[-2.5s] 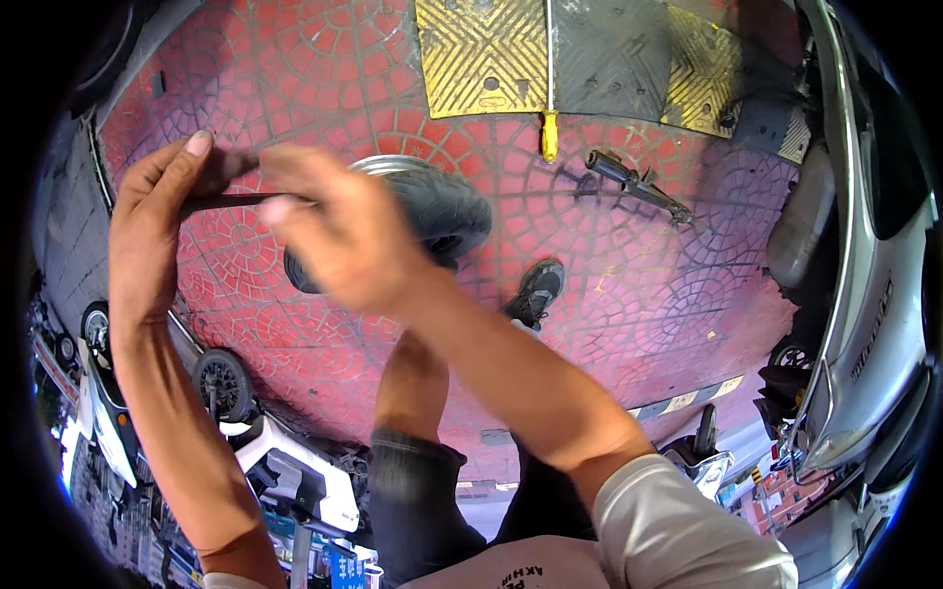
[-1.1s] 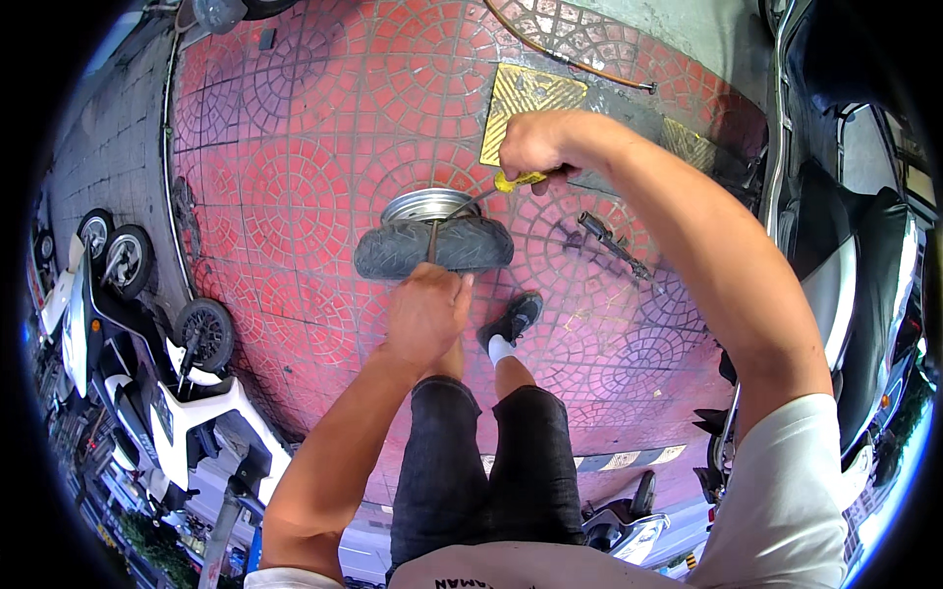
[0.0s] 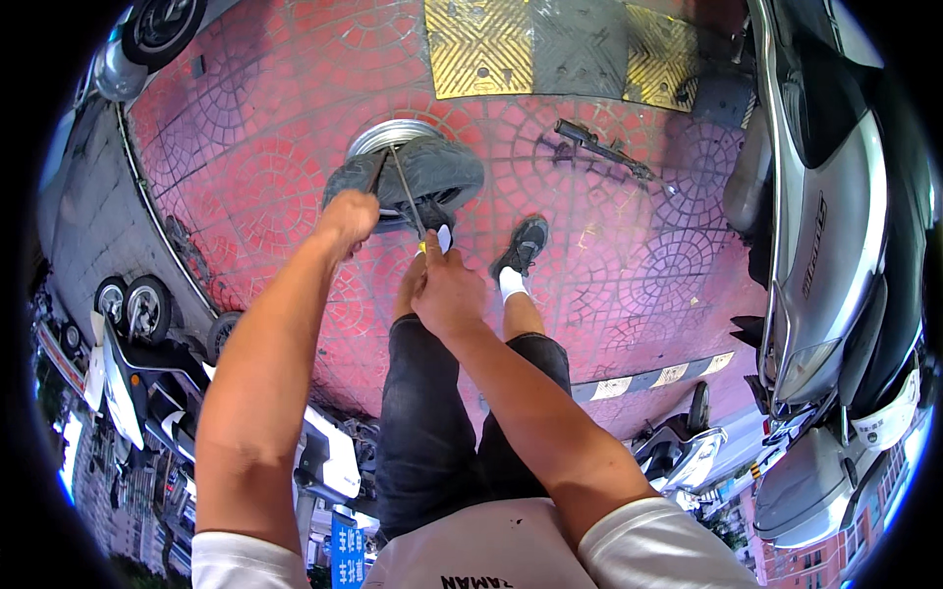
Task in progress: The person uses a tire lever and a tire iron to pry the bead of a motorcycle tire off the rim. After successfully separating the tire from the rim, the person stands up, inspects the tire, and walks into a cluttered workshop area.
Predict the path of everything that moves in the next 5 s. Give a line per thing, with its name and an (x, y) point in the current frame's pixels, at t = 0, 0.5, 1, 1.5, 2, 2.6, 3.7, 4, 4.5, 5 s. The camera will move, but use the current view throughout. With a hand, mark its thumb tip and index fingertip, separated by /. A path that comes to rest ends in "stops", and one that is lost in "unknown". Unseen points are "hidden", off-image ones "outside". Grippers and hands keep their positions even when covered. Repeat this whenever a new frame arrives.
long yellow-handled screwdriver: (411, 206) (415, 188) (419, 200) (424, 202) (465, 124) (490, 134) (496, 164) (496, 156) (441, 224) (446, 247)
dark steel tire lever: (376, 180) (383, 197) (371, 203) (387, 202) (376, 199) (361, 192) (378, 200) (384, 207) (366, 194) (409, 222)
left hand: (367, 198)/(369, 224) (387, 223)/(381, 237) (374, 234)/(369, 249) (390, 235)/(383, 246) (376, 235)/(369, 246) (350, 227)/(340, 242) (366, 239)/(352, 253) (376, 245)/(361, 255) (353, 216)/(340, 225) (408, 259)/(390, 266)
right hand: (423, 280)/(436, 235) (432, 233)/(431, 207) (444, 253)/(443, 219) (449, 270)/(446, 235) (489, 126)/(490, 120) (501, 132)/(533, 128) (533, 180)/(536, 169) (529, 162)/(516, 159) (456, 293)/(461, 262) (452, 324)/(458, 284)

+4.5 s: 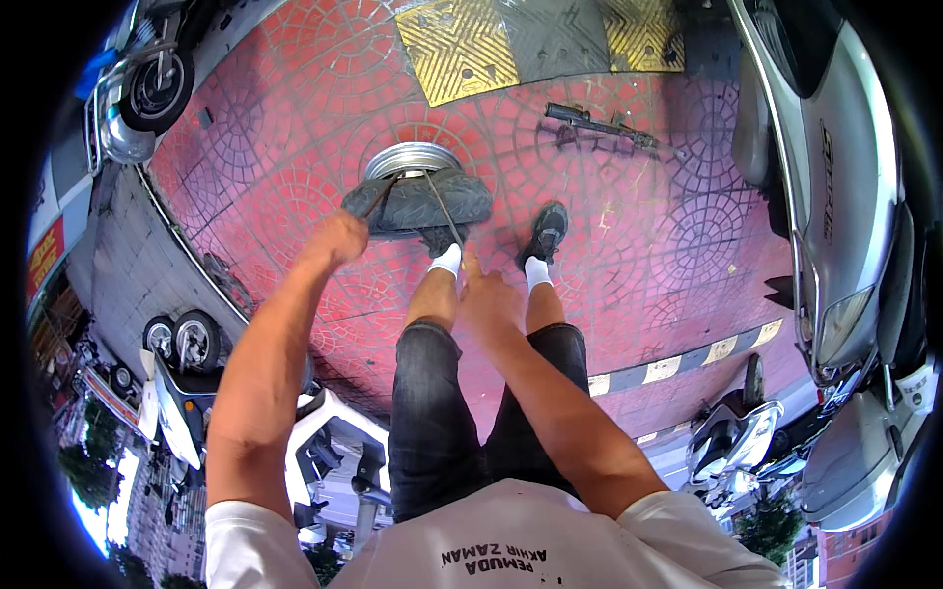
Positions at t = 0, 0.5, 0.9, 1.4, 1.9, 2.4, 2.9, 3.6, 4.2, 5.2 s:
worn black scooter tire: (417, 203) (417, 203) (417, 203) (417, 203) (417, 203) (417, 203) (417, 203) (417, 203) (422, 221) (423, 270)
long yellow-handled screwdriver: (449, 222) (461, 243) (460, 211) (468, 190) (459, 210) (468, 206) (455, 224) (506, 233) (523, 174) (492, 16)
dark steel tire lever: (376, 205) (422, 225) (378, 231) (364, 232) (354, 216) (361, 203) (370, 178) (517, 296) (566, 179) (580, 8)
left hand: (366, 226)/(357, 236) (423, 259)/(408, 268) (369, 269)/(357, 276) (348, 271)/(334, 280) (333, 258)/(319, 268) (337, 234)/(321, 247) (345, 220)/(330, 231) (519, 300)/(503, 298) (424, 206)/(398, 192) (447, 298)/(425, 279)
right hand: (469, 285)/(472, 256) (472, 316)/(474, 277) (490, 234)/(488, 211) (507, 196)/(514, 188) (490, 233)/(501, 231) (489, 223)/(503, 226) (462, 245)/(467, 261) (508, 267)/(511, 278) (544, 227)/(546, 218) (436, 281)/(448, 265)

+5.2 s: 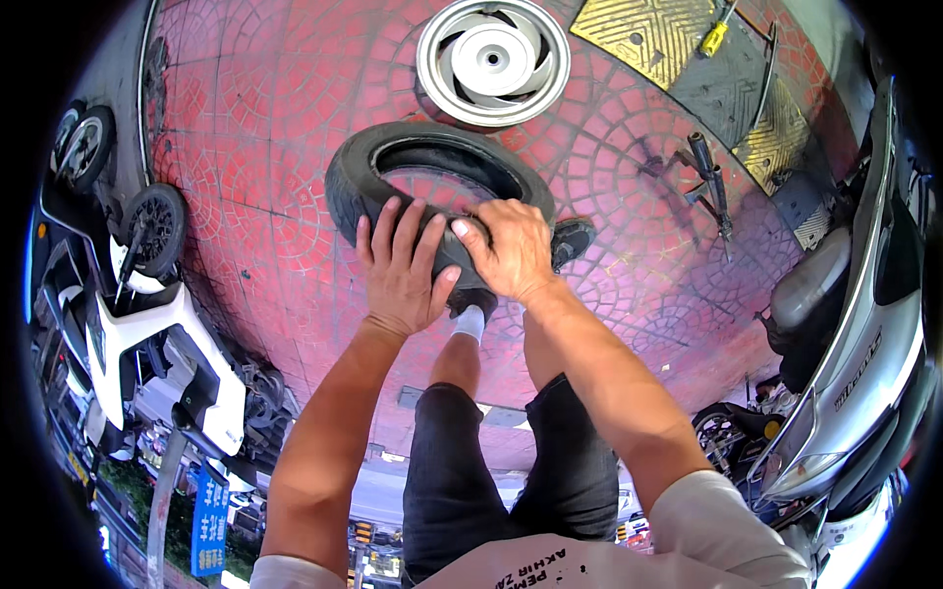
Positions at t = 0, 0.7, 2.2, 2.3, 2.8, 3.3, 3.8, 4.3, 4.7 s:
worn black scooter tire: (439, 199) (498, 510) hidden hidden hidden outside outside outside outside
left hand: (459, 263)/(439, 214) (434, 426)/(397, 369) (293, 568)/(281, 540) (290, 580)/(284, 552) (301, 568)/(321, 555) (258, 575)/(270, 570) (270, 583)/(286, 580) outside (267, 587)/(292, 584)

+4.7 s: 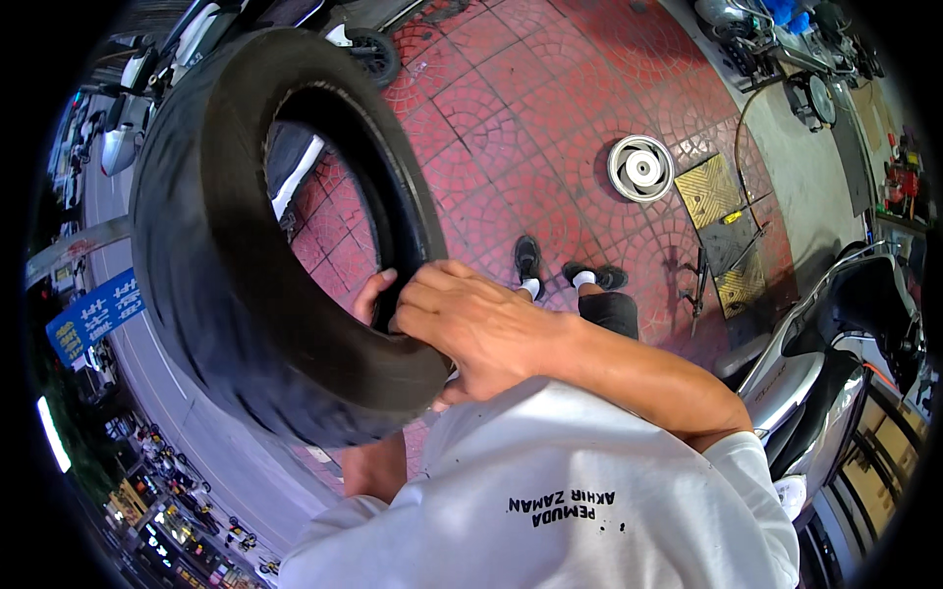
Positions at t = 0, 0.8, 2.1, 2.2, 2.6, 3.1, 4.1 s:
worn black scooter tire: (287, 239) (553, 154) (520, 212) (499, 215) (463, 228) (447, 195) (430, 319)
left hand: (377, 265)/(426, 276) (550, 208)/(501, 131) (505, 153)/(530, 161) (484, 159)/(511, 164) (454, 198)/(473, 200) (445, 213)/(455, 192) (403, 317)/(429, 299)
right hand: (441, 384)/(405, 328) (614, 67)/(556, 72) (593, 158)/(577, 150) (558, 195)/(554, 160) (493, 236)/(506, 213) (483, 264)/(502, 268) (458, 371)/(449, 350)

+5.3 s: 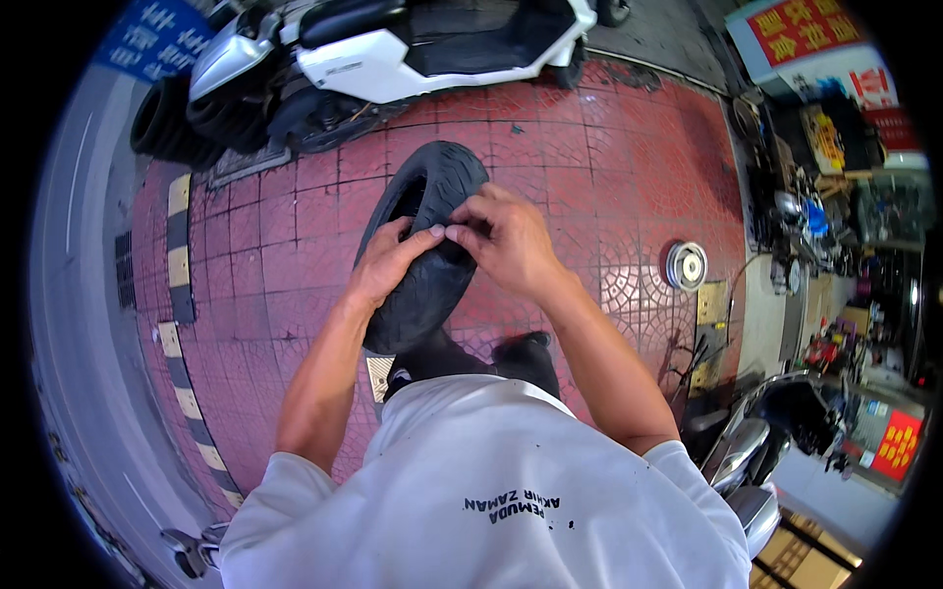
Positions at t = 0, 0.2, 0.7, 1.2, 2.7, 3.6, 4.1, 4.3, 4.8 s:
worn black scooter tire: (421, 243) (333, 255) (278, 249) (239, 197) (168, 283) (136, 136) (128, 154) (125, 151) (129, 109)
smaller black scooter tire: (228, 112) (228, 112) (228, 112) (228, 112) (228, 112) (228, 112) (231, 103) (242, 103) (233, 84)
left hand: (436, 230)/(436, 235) (352, 230)/(369, 243) (282, 219)/(308, 232) (229, 190)/(253, 201) (165, 278)/(180, 292) (148, 154)/(152, 162) (136, 173)/(148, 181) (137, 172)/(149, 185) (159, 118)/(170, 135)
right hand: (462, 227)/(462, 211) (400, 208)/(404, 212) (326, 187)/(334, 191) (489, 160)/(490, 164) (313, 108)/(321, 114) (238, 27)/(241, 28) (202, 116)/(209, 107) (215, 119)/(222, 108) (201, 82)/(213, 79)

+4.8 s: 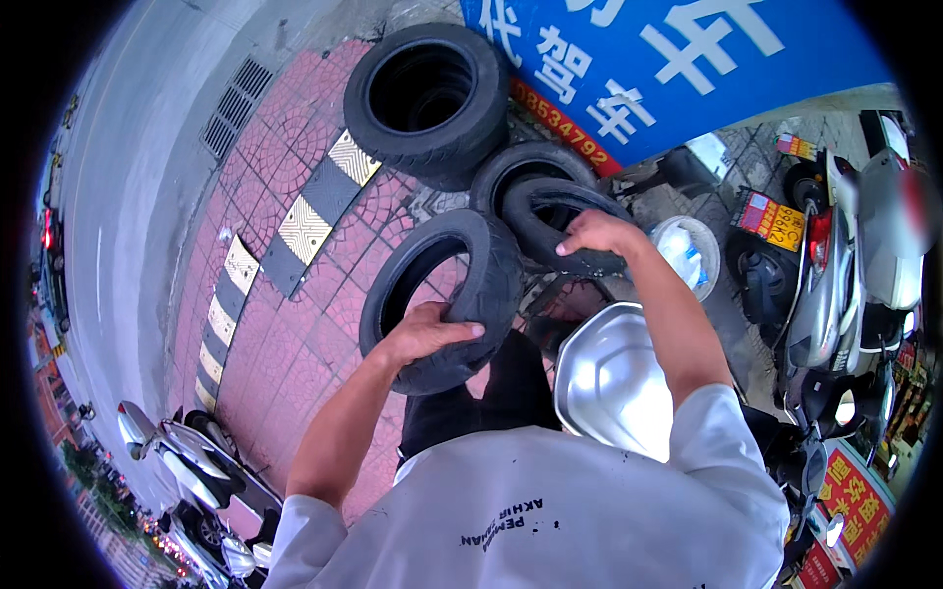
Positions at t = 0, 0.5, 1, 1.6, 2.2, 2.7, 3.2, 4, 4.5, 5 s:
worn black scooter tire: (441, 300) (548, 206) (560, 206) (536, 202) (495, 188) hidden hidden hidden hidden hidden
smaller black scooter tire: (572, 227) (683, 249) (700, 284) (653, 252) (577, 210) (538, 212) (538, 212) hidden hidden hidden
left hand: (478, 330)/(462, 321) (608, 258)/(568, 245) (560, 287)/(551, 255) (535, 286)/(535, 259) (534, 296)/(528, 265) (370, 319)/(361, 323) (487, 297)/(479, 302) (600, 499)/(596, 485) (625, 572)/(625, 559) (650, 543)/(648, 538)
right hand: (564, 253)/(575, 247) (687, 276)/(688, 275) (691, 348)/(706, 319) (646, 326)/(659, 290) (568, 291)/(577, 254) (561, 400)/(570, 378) (492, 509)/(490, 507) (440, 535)/(429, 530) (485, 579)/(479, 572) (511, 586)/(510, 584)

